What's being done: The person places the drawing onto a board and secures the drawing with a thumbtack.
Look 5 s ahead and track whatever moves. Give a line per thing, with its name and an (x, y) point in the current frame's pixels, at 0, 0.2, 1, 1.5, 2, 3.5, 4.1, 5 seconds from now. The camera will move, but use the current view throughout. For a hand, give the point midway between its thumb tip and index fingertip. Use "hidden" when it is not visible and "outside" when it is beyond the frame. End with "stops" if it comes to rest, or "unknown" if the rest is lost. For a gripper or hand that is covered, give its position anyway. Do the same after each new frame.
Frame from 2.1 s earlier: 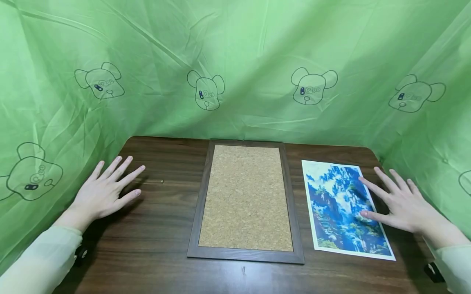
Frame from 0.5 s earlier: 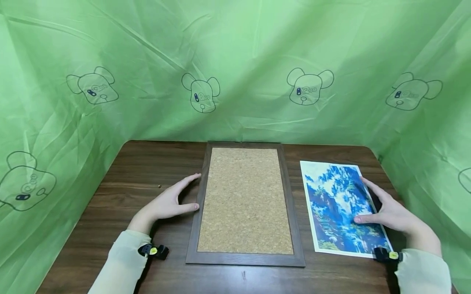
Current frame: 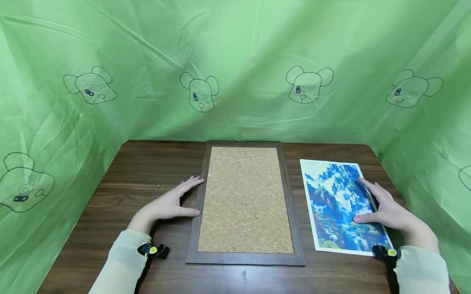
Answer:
blue landscape drawing: (342, 204) (341, 203) (341, 194) (340, 193) (342, 190) (249, 169) (251, 196) (249, 192)
right hand: (360, 198) (358, 197) (355, 193) (353, 192) (362, 186) (266, 158) (273, 186) (273, 187)

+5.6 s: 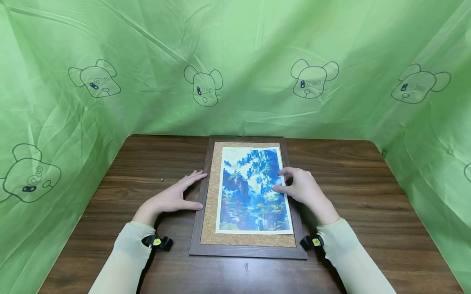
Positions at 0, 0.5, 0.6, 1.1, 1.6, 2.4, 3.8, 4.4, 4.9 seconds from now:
small metal thumbtack: (162, 180) (162, 180) (162, 180) (162, 180) (162, 180) (162, 180) (163, 180) (169, 173) (177, 172)
right hand: (275, 182) (274, 184) (274, 183) (274, 183) (283, 179) (288, 182) unknown

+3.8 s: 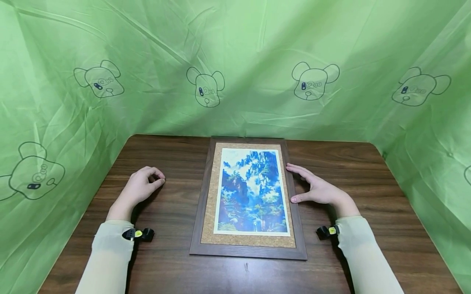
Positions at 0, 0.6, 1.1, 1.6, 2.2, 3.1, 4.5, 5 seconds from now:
small metal thumbtack: (164, 180) (171, 173) (179, 171) (192, 160) (223, 145) (250, 149) stops
left hand: (160, 180) (166, 173) (174, 173) (188, 161) (220, 145) (248, 149) stops

